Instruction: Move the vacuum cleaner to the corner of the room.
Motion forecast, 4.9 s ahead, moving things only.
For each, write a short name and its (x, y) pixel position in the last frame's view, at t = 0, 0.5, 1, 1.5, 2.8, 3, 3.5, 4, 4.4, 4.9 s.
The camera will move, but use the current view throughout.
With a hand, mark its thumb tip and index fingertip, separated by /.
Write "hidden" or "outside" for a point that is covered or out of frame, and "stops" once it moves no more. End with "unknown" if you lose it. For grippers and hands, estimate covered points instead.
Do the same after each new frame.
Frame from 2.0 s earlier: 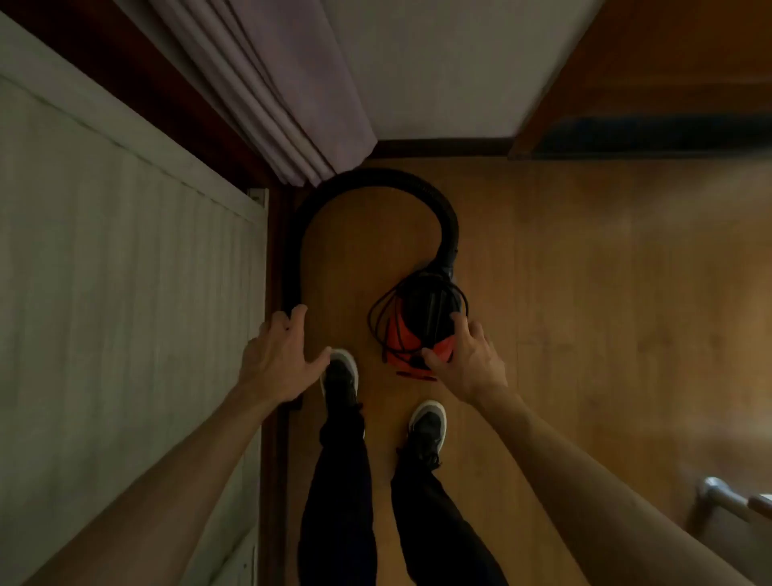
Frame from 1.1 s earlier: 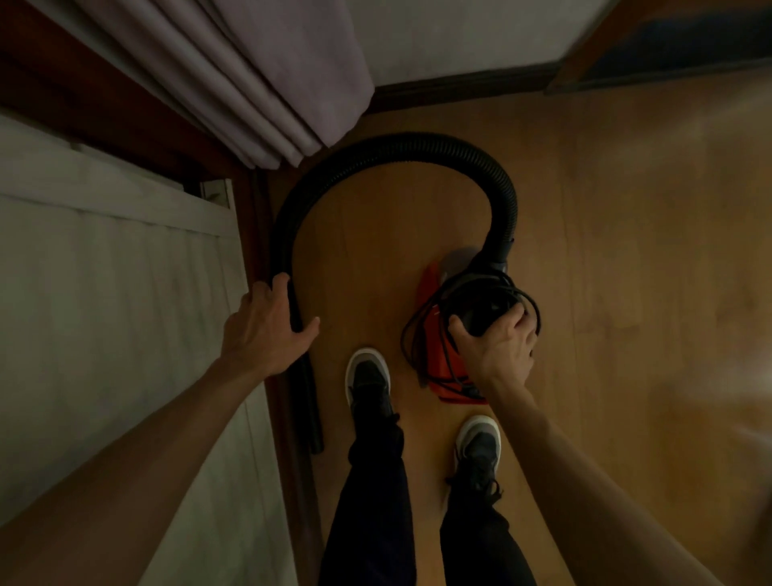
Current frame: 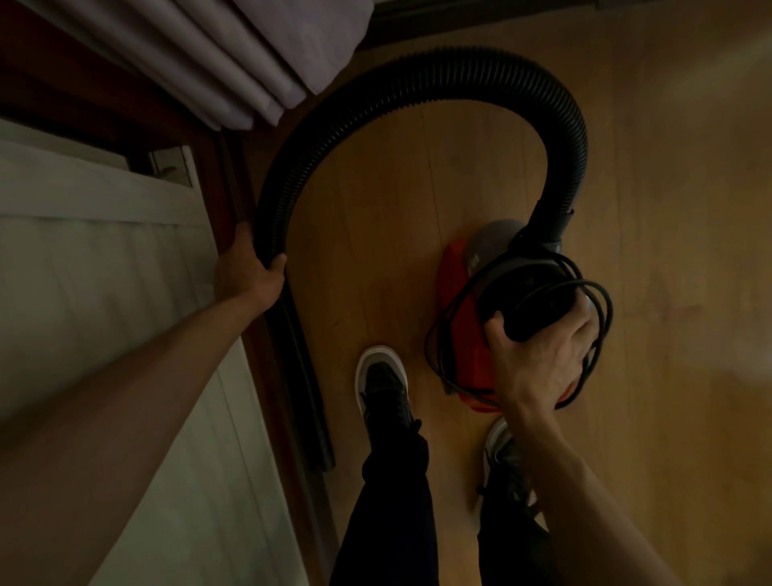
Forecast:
red and black vacuum cleaner: (507, 320) (510, 323) (538, 332) (726, 375) hidden hidden hidden hidden hidden hidden
black ribbed vacuum hose: (344, 111) (355, 81) (475, 11) hidden hidden hidden hidden hidden hidden hidden
left hand: (280, 253)/(258, 236) (298, 249)/(264, 235) (383, 239)/(344, 237) unknown
right hand: (496, 313)/(575, 292) (516, 330)/(570, 305) (571, 319)/(623, 291) outside unknown

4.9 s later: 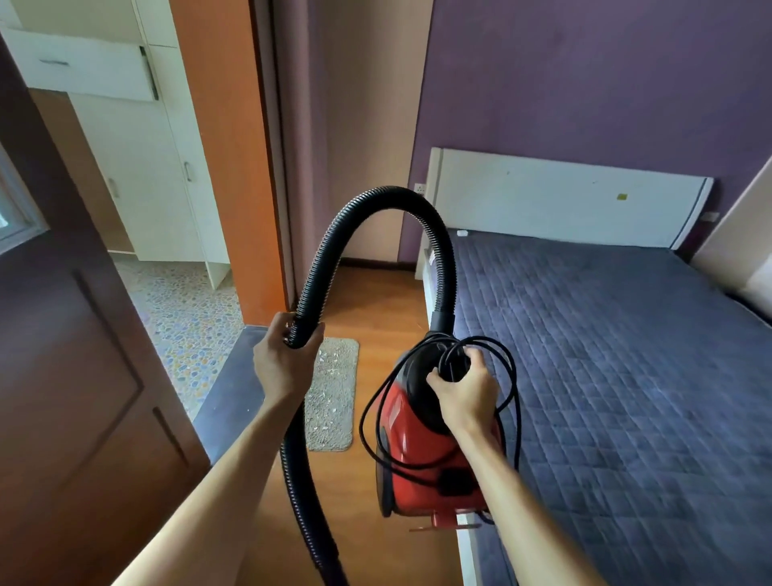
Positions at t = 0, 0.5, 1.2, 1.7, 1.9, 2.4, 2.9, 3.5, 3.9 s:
red and black vacuum cleaner: (434, 429) (426, 361) (431, 282) (420, 261) (417, 246) (417, 224) (420, 211) (412, 205) (395, 197)
black ribbed vacuum hose: (340, 227) (353, 210) (369, 177) (373, 173) (373, 167) (381, 156) (382, 152) (369, 155) (351, 153)
left hand: (322, 324)/(303, 326) (338, 282)/(324, 283) (362, 232)/(351, 233) (368, 216)/(359, 219) (367, 207)/(359, 211) (374, 193)/(367, 196) (379, 182)/(373, 185) (371, 181)/(366, 183) (355, 174)/(351, 177)
right hand: (433, 370)/(458, 349) (421, 316)/(439, 303) (425, 255)/(436, 246) (418, 239)/(428, 232) (415, 228)/(423, 221) (417, 209)/(424, 202) (416, 199)/(422, 193) (407, 197)/(412, 191) (391, 191)/(395, 185)

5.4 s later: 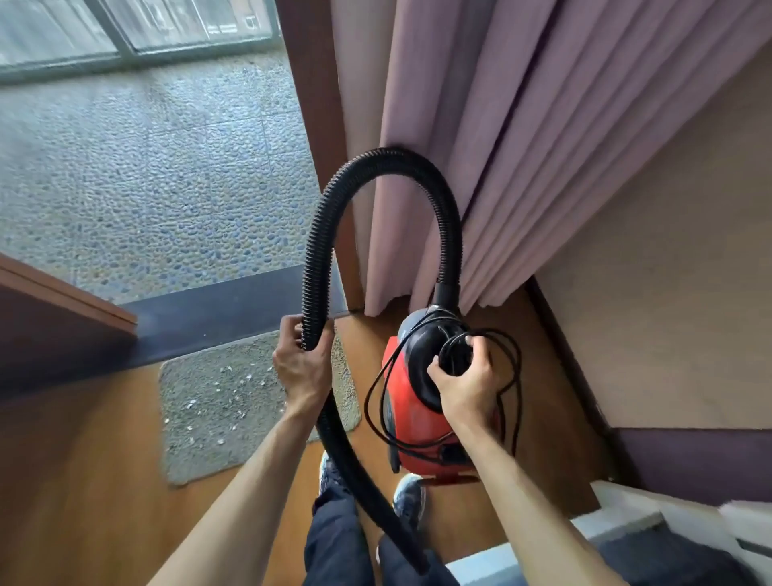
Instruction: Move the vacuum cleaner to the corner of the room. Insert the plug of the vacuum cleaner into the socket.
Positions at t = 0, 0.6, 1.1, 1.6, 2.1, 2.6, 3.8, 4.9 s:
red and black vacuum cleaner: (431, 393) (438, 414) (421, 418) (405, 412) (403, 404) (401, 395) stops
black ribbed vacuum hose: (332, 205) (328, 271) (323, 305) (323, 324) (327, 326) (325, 325) (328, 346) (328, 346)
left hand: (331, 317)/(312, 326) (335, 357)/(319, 366) (331, 369)/(319, 379) (336, 381)/(326, 389) (337, 378)/(328, 383) (335, 371)/(325, 373) (334, 422)/(310, 396) (385, 470)/(360, 431)
right hand: (433, 359)/(457, 344) (429, 384)/(446, 370) (406, 390)/(417, 379) (392, 390)/(402, 382) (389, 385)/(400, 377) (389, 379)/(402, 372) (393, 410)/(404, 376) (449, 477)/(454, 427)

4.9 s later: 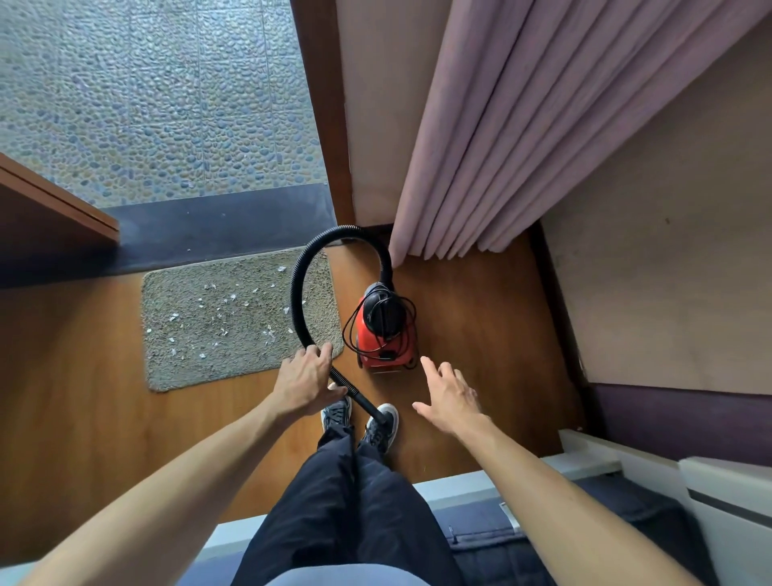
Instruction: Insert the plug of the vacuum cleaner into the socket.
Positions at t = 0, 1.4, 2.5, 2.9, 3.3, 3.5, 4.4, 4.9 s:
left hand: (349, 386)/(328, 347) (323, 343)/(310, 311) (397, 343)/(376, 330) (397, 335)/(377, 322) (385, 329)/(368, 314) (383, 329)/(371, 313) (380, 326)/(369, 311) (389, 318)/(379, 312)
right hand: (413, 400)/(426, 353) (379, 343)/(392, 306) (408, 330)/(400, 304) (396, 324)/(386, 303) (390, 317)/(378, 303) (387, 315)/(377, 304) (397, 303)/(387, 299) (386, 300)/(384, 298)

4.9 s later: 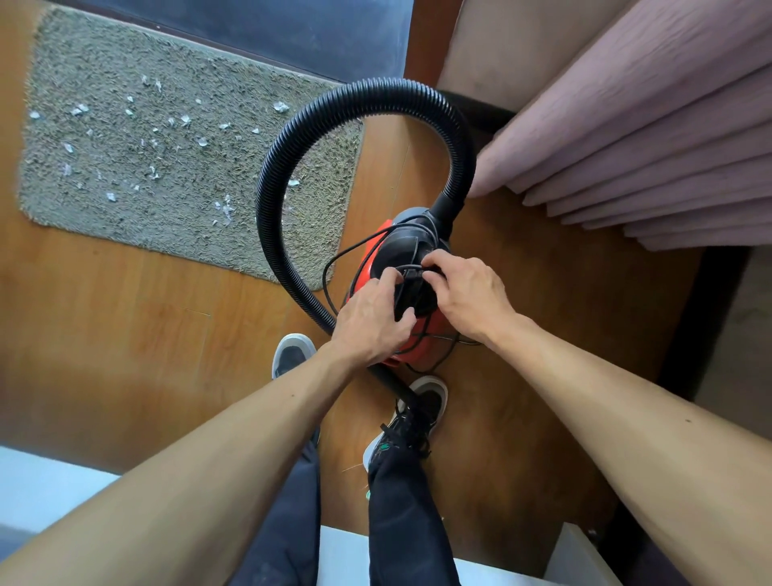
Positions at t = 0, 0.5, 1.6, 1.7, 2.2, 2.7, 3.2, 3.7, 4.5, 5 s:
black power plug with cord: (413, 280) (429, 292) (508, 279) (538, 270) outside hidden hidden hidden outside outside
left hand: (413, 307)/(401, 282) (465, 327)/(472, 310) (491, 394)/(485, 395) (488, 392)/(482, 395) (557, 396)/(553, 379) outside outside outside outside outside
right hand: (426, 269)/(424, 260) (454, 279)/(447, 280) (498, 288)/(502, 296) (527, 276)/(530, 283) outside unknown

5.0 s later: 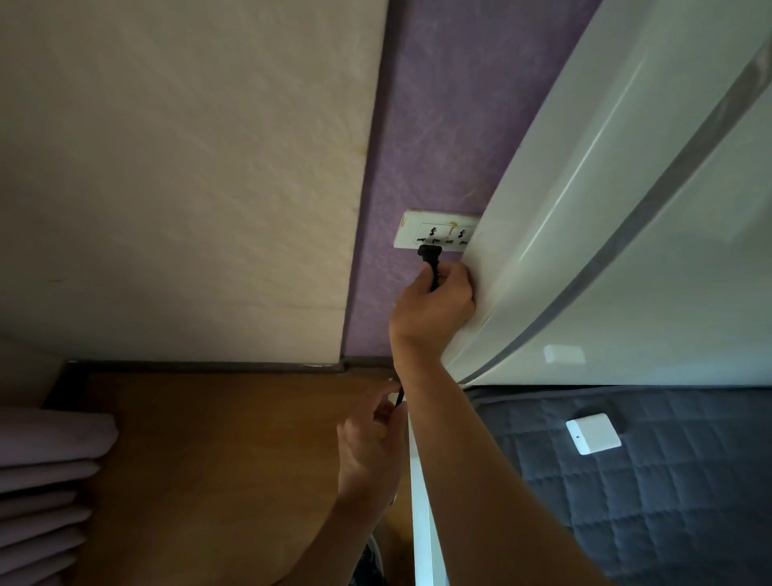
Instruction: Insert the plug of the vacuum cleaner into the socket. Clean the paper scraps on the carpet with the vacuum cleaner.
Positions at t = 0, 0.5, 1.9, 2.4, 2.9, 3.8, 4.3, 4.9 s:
left hand: (399, 406)/(408, 400) (395, 395)/(412, 405) (370, 418)/(378, 403) (239, 531)/(226, 449) outside unknown
right hand: (429, 270)/(429, 269) (429, 271)/(427, 268) (403, 295)/(434, 264) (347, 469)/(371, 371) outside outside outside unknown

